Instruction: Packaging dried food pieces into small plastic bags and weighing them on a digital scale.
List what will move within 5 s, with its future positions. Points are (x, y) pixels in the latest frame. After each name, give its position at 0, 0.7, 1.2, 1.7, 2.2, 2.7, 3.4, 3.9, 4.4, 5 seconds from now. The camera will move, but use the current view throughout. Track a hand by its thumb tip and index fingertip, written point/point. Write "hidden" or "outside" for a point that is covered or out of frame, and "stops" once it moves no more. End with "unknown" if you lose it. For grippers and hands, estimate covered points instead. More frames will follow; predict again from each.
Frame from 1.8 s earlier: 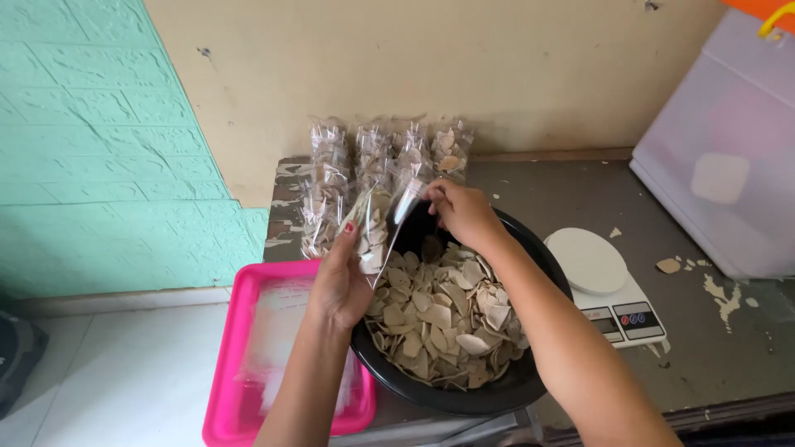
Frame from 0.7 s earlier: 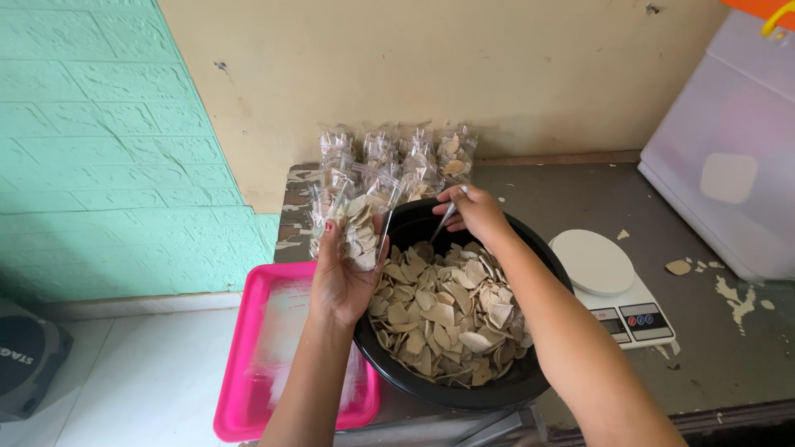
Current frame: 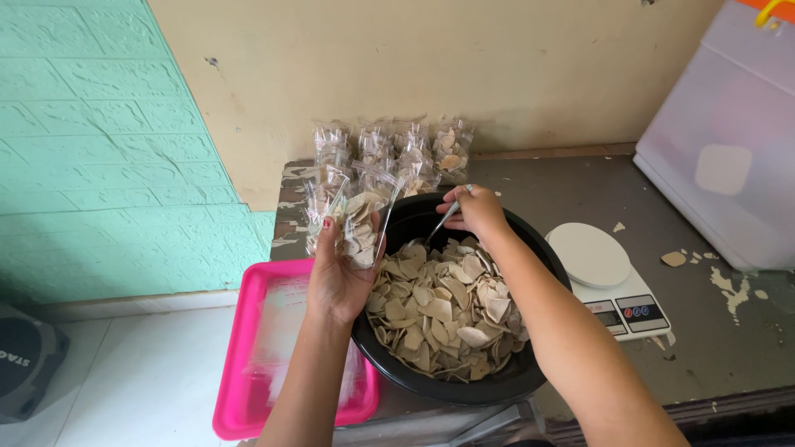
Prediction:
metal spoon: (442, 221) (438, 223) (436, 218) (449, 201) (479, 160) (414, 162) (388, 155) (357, 191) (447, 167) (508, 150)
small clear plastic bag: (365, 222) (366, 223) (359, 223) (360, 226) (362, 225) (369, 223) (369, 229) (352, 228) (378, 218) (514, 161)
left hand: (325, 219)/(355, 210) (327, 219)/(355, 208) (324, 219)/(350, 206) (335, 218)/(356, 207) (340, 218)/(353, 211) (342, 220)/(357, 216) (341, 227)/(361, 218) (314, 227)/(344, 217) (333, 227)/(346, 204) (335, 229)/(346, 219)
right hand: (460, 190)/(446, 198) (462, 189)/(446, 199) (469, 180)/(454, 191) (497, 168)/(479, 175) (540, 126)/(517, 134) (442, 100)/(426, 119) (410, 90)/(398, 119) (366, 168)/(365, 169) (404, 210)/(404, 201) (520, 144)/(518, 149)

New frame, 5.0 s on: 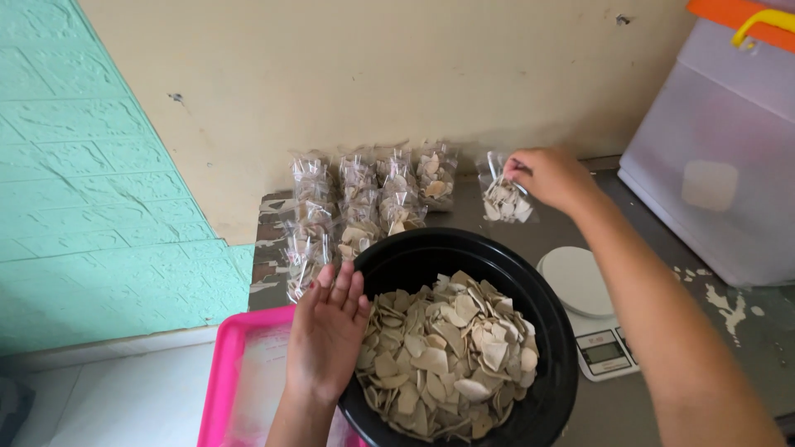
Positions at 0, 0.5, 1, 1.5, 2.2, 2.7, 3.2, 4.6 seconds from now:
metal spoon: (497, 181) hidden hidden hidden (425, 280) (409, 304) (424, 295) (454, 216)
small clear plastic bag: (504, 194) (440, 198) stops
small clear plastic bag: hidden hidden hidden hidden hidden hidden (291, 376) (410, 301)
left hand: (317, 285)/(329, 270) (313, 286)/(328, 275) (314, 287)/(329, 274) (313, 285)/(325, 274) (288, 374)/(259, 356) (259, 390)/(244, 360) (257, 376)/(263, 366) (396, 284)/(399, 291)
right hand: (510, 174)/(508, 179) (456, 195)/(453, 198) (454, 199)/(448, 195) (470, 169)/(465, 176) (382, 207)/(370, 227) (366, 239)/(357, 257) (393, 230)/(379, 247) (554, 182)/(511, 187)

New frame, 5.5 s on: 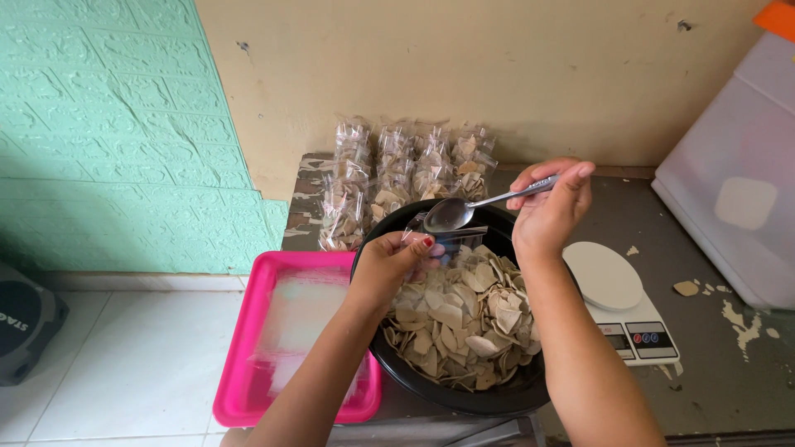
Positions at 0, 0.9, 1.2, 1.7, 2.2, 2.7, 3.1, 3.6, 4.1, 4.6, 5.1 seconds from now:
metal spoon: (488, 201) (469, 222) (439, 201) (431, 207) (431, 205) (459, 193) (518, 197) (502, 211) (486, 223) (464, 238) (451, 239)
small clear plastic bag: (445, 263) (426, 257) (408, 227) (406, 221) (415, 226) (412, 227) (415, 232) (404, 223) (396, 230) stops
left hand: (432, 236)/(431, 243) (422, 232)/(423, 231) (347, 210)/(376, 202) (368, 218)/(381, 203) (367, 209)/(412, 210) (365, 209)/(403, 211) (363, 209)/(400, 208) (349, 211)/(391, 206) (342, 211)/(386, 205) stops
right hand: (592, 166)/(541, 177) (527, 149)/(489, 173) (502, 164)/(482, 180) (488, 161)/(463, 169) (493, 165)/(467, 168) (538, 149)/(505, 150) (582, 152)/(554, 157) (491, 201)/(494, 209) (498, 195)/(493, 198) (488, 209)/(474, 220) (489, 207)/(472, 216)

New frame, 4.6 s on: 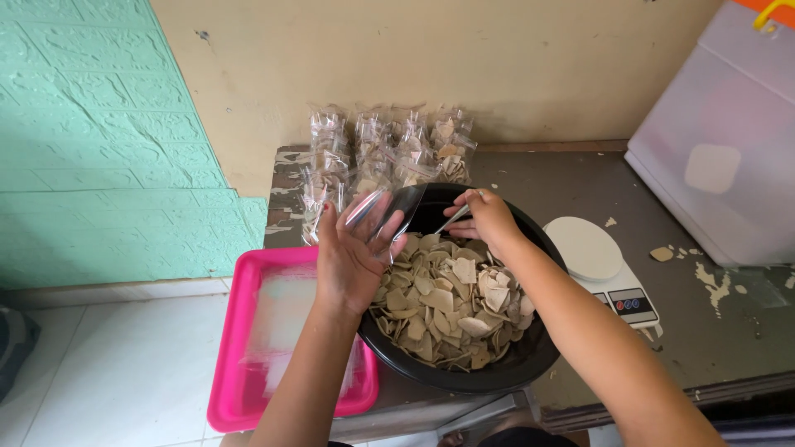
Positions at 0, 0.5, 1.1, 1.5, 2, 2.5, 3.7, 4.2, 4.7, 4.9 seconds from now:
metal spoon: (450, 221) (436, 224) (466, 200) (490, 132) (446, 128) (467, 199) (448, 220) (456, 198) (443, 217) (445, 217)
right hand: (471, 191)/(458, 202) (472, 189)/(456, 199) (518, 167)/(500, 176) (559, 88)/(535, 99) (529, 73)/(500, 83) (484, 151)/(473, 160) (468, 171)/(457, 188) (473, 162)/(465, 164) (457, 173)/(445, 192) (470, 173)/(456, 189)

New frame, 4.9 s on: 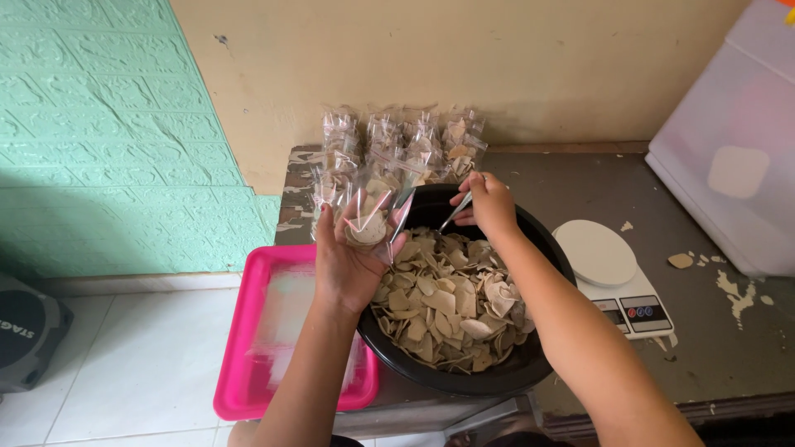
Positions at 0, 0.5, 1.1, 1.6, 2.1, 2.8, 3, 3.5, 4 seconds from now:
metal spoon: (451, 217) (442, 219) (442, 218) (437, 217) (435, 221) (444, 214) (453, 206) (501, 160) (431, 157)
left hand: (325, 203)/(364, 189) (325, 205)/(364, 190) (326, 204)/(365, 189) (325, 204)/(364, 191) (325, 204)/(363, 190) (316, 209)/(354, 193) (318, 206)/(357, 191) (331, 200)/(371, 190) (344, 204)/(385, 192)
right hand: (477, 174)/(463, 190) (461, 185)/(448, 201) (472, 179)/(457, 192) (473, 179)/(457, 191) (469, 185)/(452, 197) (484, 176)/(467, 186) (494, 165)/(478, 176) (556, 110)/(535, 127) (466, 97)/(451, 118)

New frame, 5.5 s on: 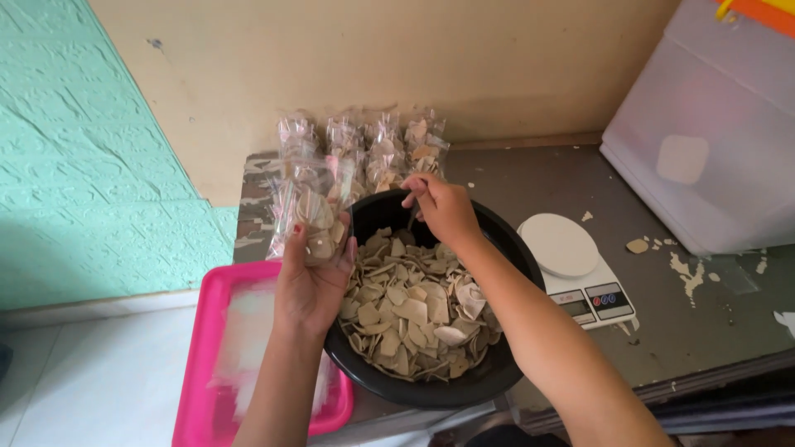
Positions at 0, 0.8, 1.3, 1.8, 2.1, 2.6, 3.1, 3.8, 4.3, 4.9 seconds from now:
metal spoon: (411, 219) (403, 221) (403, 223) (411, 219) (420, 216) (461, 134) (370, 162) (415, 200) (408, 214) hidden
small clear plastic bag: (319, 212) (331, 210) (329, 209) (332, 214) (333, 216) (345, 222) (359, 224) (313, 219) (326, 220) (324, 219)
left hand: (297, 224)/(319, 210) (300, 222)/(320, 209) (302, 219)/(325, 207) (303, 221)/(325, 206) (309, 223)/(322, 208) (327, 225)/(341, 206) (334, 229)/(346, 218) (296, 226)/(311, 218) (310, 227)/(327, 215) (301, 228)/(322, 211)
right hand: (417, 179)/(407, 186) (435, 181)/(420, 189) (437, 184)/(421, 194) (444, 179)/(427, 189) (453, 170)/(437, 179) (508, 68)/(484, 86) (367, 79)/(361, 102) (440, 140)/(425, 153) (406, 184)/(398, 185) (380, 243)/(387, 248)

